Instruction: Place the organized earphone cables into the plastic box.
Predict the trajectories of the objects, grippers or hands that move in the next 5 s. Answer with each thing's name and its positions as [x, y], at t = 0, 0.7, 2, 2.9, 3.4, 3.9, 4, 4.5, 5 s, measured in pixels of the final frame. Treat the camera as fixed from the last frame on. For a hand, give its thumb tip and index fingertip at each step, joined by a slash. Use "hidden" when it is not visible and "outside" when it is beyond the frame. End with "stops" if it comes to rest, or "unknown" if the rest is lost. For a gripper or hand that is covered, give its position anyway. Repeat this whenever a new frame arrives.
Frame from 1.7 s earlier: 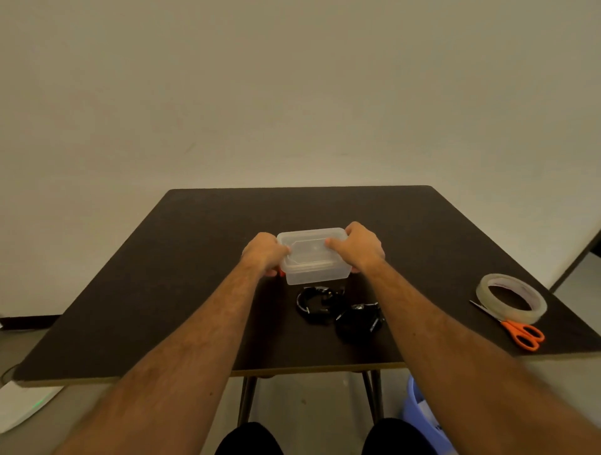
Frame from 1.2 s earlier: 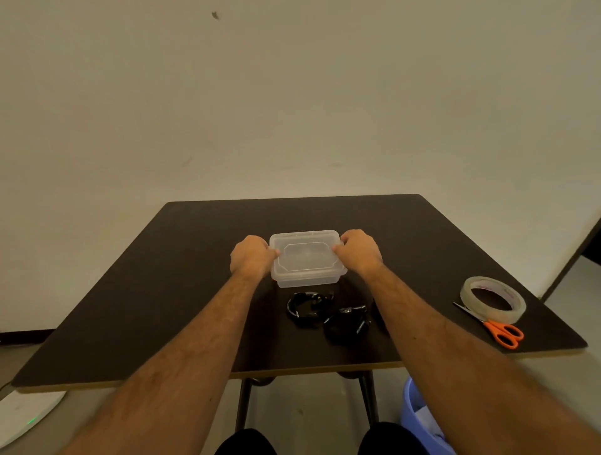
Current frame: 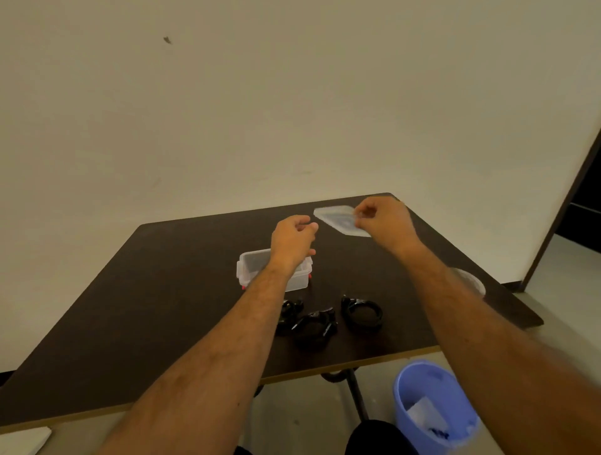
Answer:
clear plastic lid: [342, 220] [357, 251] [360, 256] stops
coiled black earphone cable: [362, 313] [362, 313] [358, 288] [291, 267] stops
coiled black earphone cable: [314, 327] [314, 327] [314, 327] [314, 327] [314, 327] [314, 327] [314, 327] [327, 328] [301, 277]
left hand: [312, 224]/[306, 216] [349, 272]/[349, 265] [345, 272]/[340, 265] [278, 261]/[272, 254] [279, 255]/[275, 253] [311, 295]/[308, 290] [311, 301]/[310, 296] [316, 311]/[313, 308] [294, 263]/[291, 260]
right hand: [359, 219]/[355, 217] [361, 275]/[356, 272] [361, 267]/[362, 268] [293, 255]/[295, 253] [300, 251]/[300, 248] [318, 279]/[321, 281] [320, 295]/[322, 296] [323, 309]/[323, 310] [309, 262]/[309, 262]

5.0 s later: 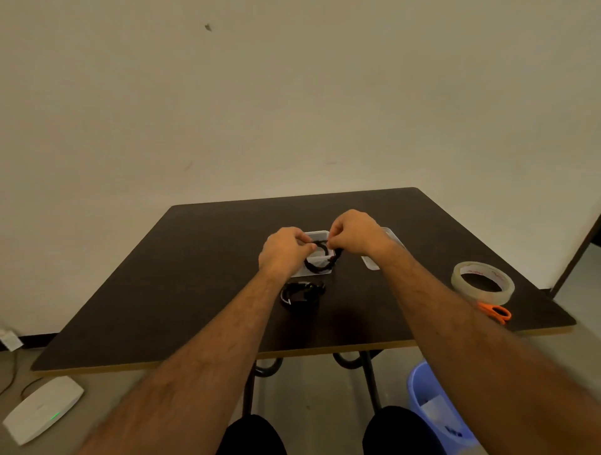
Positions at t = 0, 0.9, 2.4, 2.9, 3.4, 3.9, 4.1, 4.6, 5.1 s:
clear plastic lid: [383, 248] [383, 248] [383, 248] [383, 248] [383, 248] [383, 248] [383, 248] [377, 239] [386, 224]
coiled black earphone cable: [321, 257] [296, 254] [287, 251] [287, 251] hidden hidden hidden hidden hidden
coiled black earphone cable: [301, 295] [301, 295] [299, 281] [303, 232] [304, 245] stops
left hand: [315, 243]/[312, 240] [281, 241]/[278, 240] [284, 273]/[281, 279] [290, 225]/[285, 226] [293, 244]/[282, 244] [300, 228]/[290, 232] [329, 226]/[324, 227] [372, 246]/[360, 241] [384, 224]/[364, 231]
right hand: [329, 243]/[329, 244] [293, 243]/[294, 238] [310, 274]/[315, 274] [313, 226]/[319, 231] [315, 238]/[323, 236] [334, 228]/[339, 228] [367, 234]/[371, 231] [393, 251]/[402, 251] [400, 237]/[407, 228]

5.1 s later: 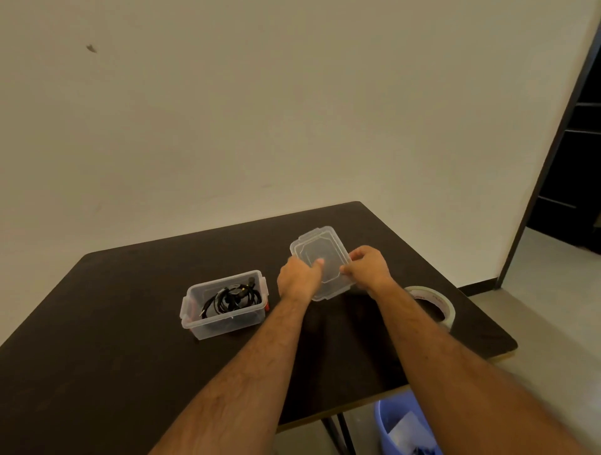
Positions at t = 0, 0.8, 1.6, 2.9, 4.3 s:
clear plastic box: [225, 306] [225, 306] [225, 306] [224, 314] [396, 258]
clear plastic lid: [321, 262] [189, 252] [189, 304] [198, 305] [402, 243]
left hand: [322, 259]/[303, 267] [202, 242]/[179, 231] [184, 296]/[185, 309] [179, 288]/[173, 292] [366, 248]/[361, 246]
right hand: [342, 270]/[348, 260] [237, 244]/[268, 214] [250, 279]/[248, 273] [250, 267]/[267, 260] [431, 240]/[430, 238]

